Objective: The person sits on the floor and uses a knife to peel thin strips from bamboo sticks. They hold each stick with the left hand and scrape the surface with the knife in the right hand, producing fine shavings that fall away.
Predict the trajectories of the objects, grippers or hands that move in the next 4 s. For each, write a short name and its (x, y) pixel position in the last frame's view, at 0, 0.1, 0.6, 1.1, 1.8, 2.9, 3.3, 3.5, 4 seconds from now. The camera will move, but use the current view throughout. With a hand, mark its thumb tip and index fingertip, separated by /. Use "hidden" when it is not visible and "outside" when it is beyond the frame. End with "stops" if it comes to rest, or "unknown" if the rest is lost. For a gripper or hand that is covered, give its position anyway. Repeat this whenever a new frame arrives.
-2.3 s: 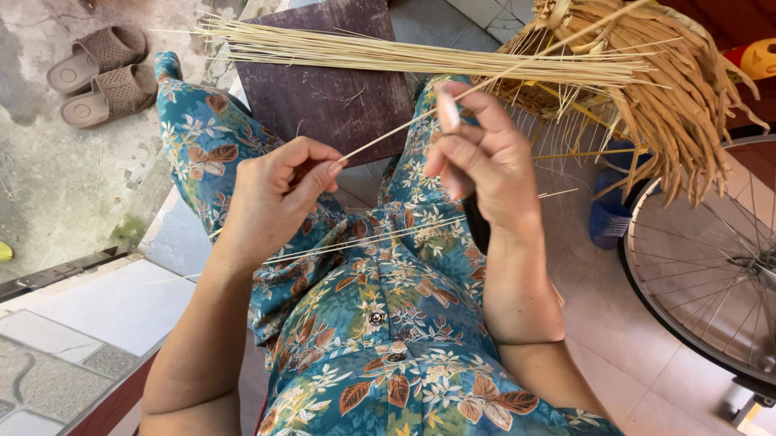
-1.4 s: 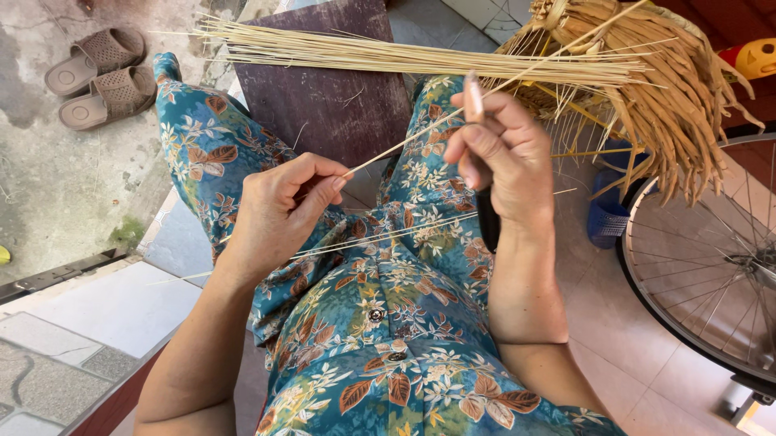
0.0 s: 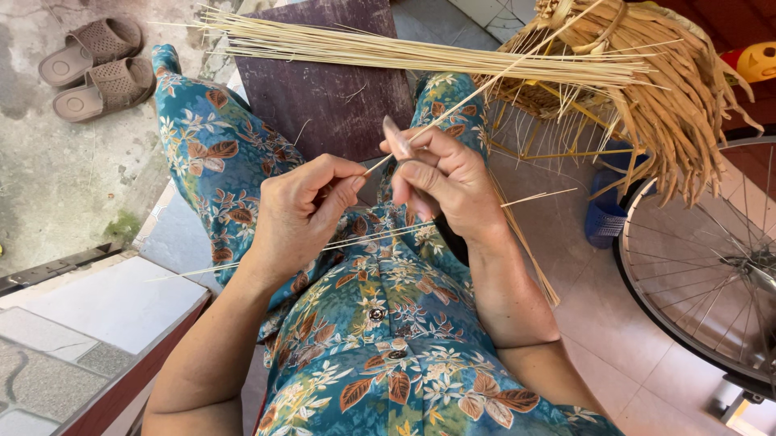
knife with black handle: (426, 191) (430, 190) (439, 182) (466, 171) (495, 166) (456, 179) (523, 156) (470, 181) (424, 192)
thin bamboo stick: (432, 125) (432, 125) (431, 127) (436, 131) (433, 143) (392, 151) (363, 158) (371, 153) (388, 152)
left hand: (361, 181)/(361, 173) (363, 183)/(362, 175) (351, 189)/(351, 178) (347, 195)/(347, 187) (322, 209)/(324, 200) (362, 170)/(368, 168) (329, 180)/(335, 179) (340, 179)/(346, 175) (363, 170)/(365, 166)
right hand: (405, 163)/(391, 147) (408, 161)/(394, 145) (423, 153)/(409, 137) (449, 136)/(436, 122) (486, 125)/(475, 109) (438, 140)/(425, 124) (512, 119)/(507, 82) (460, 151)/(454, 102) (406, 168)/(396, 135)

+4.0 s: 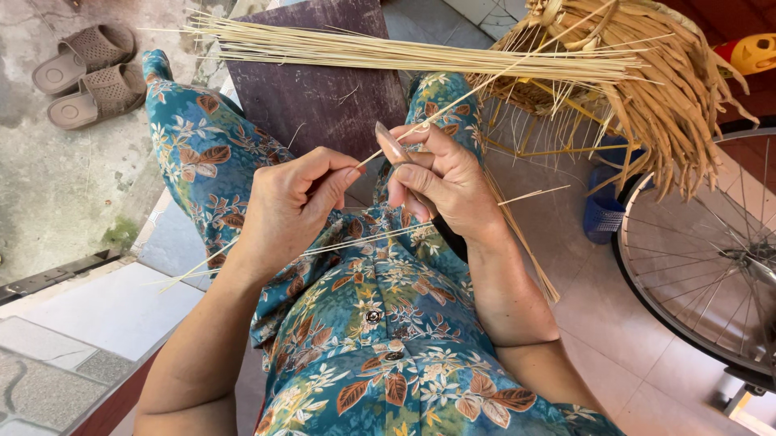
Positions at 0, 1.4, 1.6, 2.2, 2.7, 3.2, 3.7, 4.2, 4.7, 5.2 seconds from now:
knife with black handle: (418, 191) (444, 178) (489, 161) (556, 141) (409, 187) (460, 162) (417, 188) (436, 180) (442, 178) (492, 157)
thin bamboo stick: (381, 151) (370, 162) (360, 161) (302, 123) (373, 144) (366, 149) (369, 152) (374, 153) (376, 158) (366, 159)
left hand: (357, 171)/(358, 167) (336, 188)/(340, 181) (318, 185)/(320, 182) (284, 153)/(295, 136) (354, 164)/(357, 153) (333, 175)/(336, 171) (346, 170)/(350, 166) (343, 176)/(347, 172) (341, 185)/(347, 176) (326, 184)/(331, 178)
right hand: (399, 168)/(389, 134) (432, 148)/(425, 122) (479, 118)/(473, 95) (576, 90)/(608, 42) (386, 161)/(372, 129) (442, 119)/(436, 94) (396, 161)/(384, 137) (419, 147)/(405, 126) (424, 145)/(410, 127) (485, 113)/(475, 89)

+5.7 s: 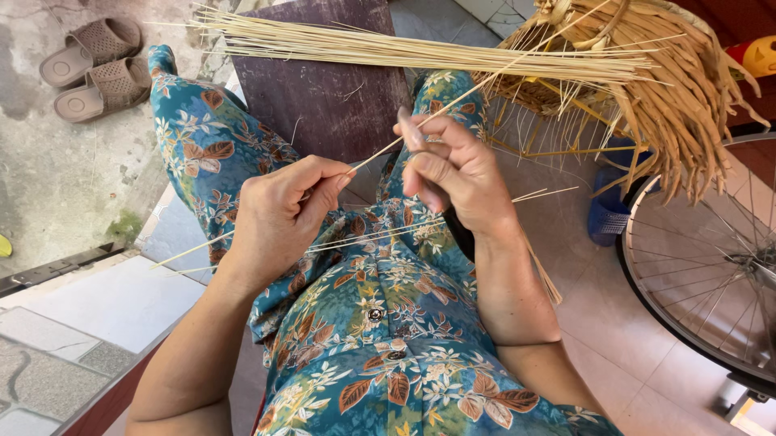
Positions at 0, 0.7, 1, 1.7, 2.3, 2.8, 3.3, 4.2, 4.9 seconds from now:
knife with black handle: (434, 183) (456, 172) (467, 169) (527, 155) (420, 184) (461, 170) (455, 176) (455, 179) (448, 177)
thin bamboo stick: (377, 154) (378, 159) (382, 159) (328, 144) (372, 151) (374, 152) (387, 146) (421, 127) (415, 126)
left hand: (346, 181)/(346, 170) (349, 184)/(349, 175) (349, 186)/(349, 177) (301, 168)/(309, 162) (348, 172)/(350, 168) (339, 177)/(341, 173) (343, 176)/(349, 166) (344, 170)/(350, 157) (350, 170)/(354, 162)
right hand: (416, 155)/(403, 128) (441, 139)/(429, 117) (455, 135)/(442, 113) (542, 99)/(544, 59) (402, 158)/(392, 126) (445, 131)/(432, 109) (433, 142)/(424, 119) (433, 146)/(426, 118) (427, 148)/(424, 111)

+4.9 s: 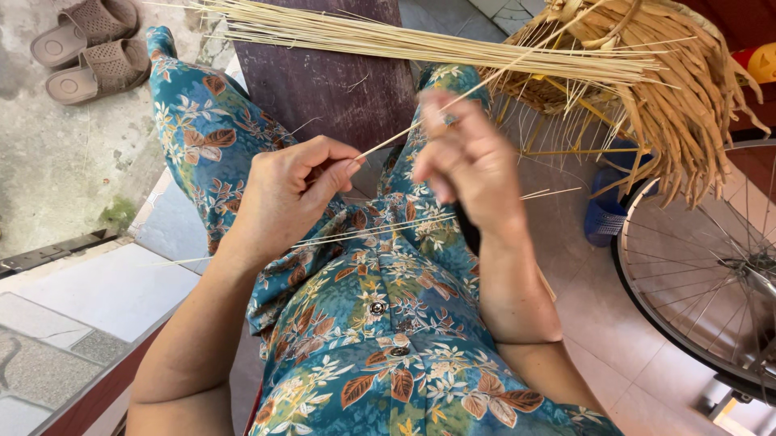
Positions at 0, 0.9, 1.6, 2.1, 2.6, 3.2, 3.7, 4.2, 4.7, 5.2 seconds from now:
knife with black handle: (451, 176) (409, 194) (464, 170) (508, 156) (499, 154) (543, 156) (578, 144) (397, 202) (445, 167) (619, 162)
thin bamboo stick: (418, 124) (410, 121) (428, 124) (422, 134) (434, 119) (392, 142) (344, 86) (370, 93) (401, 98) (331, 194)
left hand: (352, 167)/(356, 159) (357, 159)/(365, 149) (343, 178)/(349, 170) (305, 191)/(306, 187) (328, 175)/(341, 165) (257, 198)/(262, 174) (290, 145)/(306, 134) (333, 141)/(351, 121) (333, 152)/(348, 141) (314, 200)/(322, 193)
right hand: (430, 146)/(428, 108) (385, 172)/(376, 133) (452, 131)/(441, 103) (507, 110)/(503, 81) (493, 108)/(491, 84) (553, 104)/(556, 74) (631, 89)/(656, 59) (373, 187)/(368, 118) (429, 137)/(434, 95) (662, 126)/(675, 101)

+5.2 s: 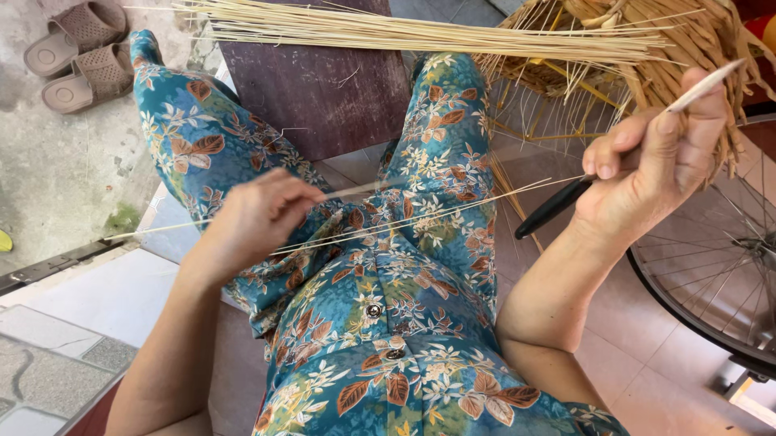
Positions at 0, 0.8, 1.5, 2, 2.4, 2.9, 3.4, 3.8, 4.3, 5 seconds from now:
knife with black handle: (628, 155) (445, 178) (445, 172) (441, 168) (444, 171) (420, 178) (410, 171) (536, 139) (451, 172) (555, 140)
thin bamboo stick: (327, 196) (353, 204) stops
thin bamboo stick: hidden hidden hidden (407, 34) (410, 34) (422, 104) (388, 130) (362, 139) (360, 97) (336, 141)
left hand: (310, 204)/(317, 196) (376, 44)/(373, 45) (370, 45)/(374, 36) (355, 39)/(355, 38) (355, 33)/(354, 28) (356, 142)/(351, 134) (326, 174)/(329, 167) (260, 178)/(266, 171) (289, 153)/(298, 153) (224, 183)/(232, 176)
right hand: (675, 116)/(689, 88) (444, 125)/(435, 111) (446, 116)/(434, 107) (439, 116)/(425, 106) (441, 119)/(428, 108) (401, 148)/(395, 100) (391, 141)/(380, 119) (550, 90)/(543, 74) (430, 147)/(424, 101) (579, 82)/(574, 64)

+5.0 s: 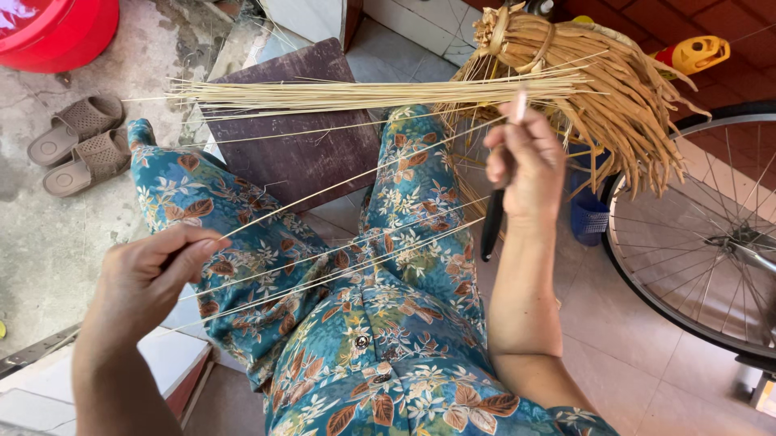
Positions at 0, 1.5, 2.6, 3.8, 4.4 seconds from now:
knife with black handle: (503, 174) (498, 205) (553, 188) (529, 184) (394, 249)
thin bamboo stick: (309, 197) (289, 161) (288, 168) (126, 170) (211, 161)
left hand: (210, 246)/(217, 239) (241, 213)/(247, 213) (234, 211)/(239, 212) (100, 148)/(121, 136) (251, 160)/(248, 145)
right hand: (512, 125)/(506, 111) (500, 147)/(498, 116) (576, 126)/(572, 111) (553, 123)/(546, 101) (362, 215)/(348, 165)

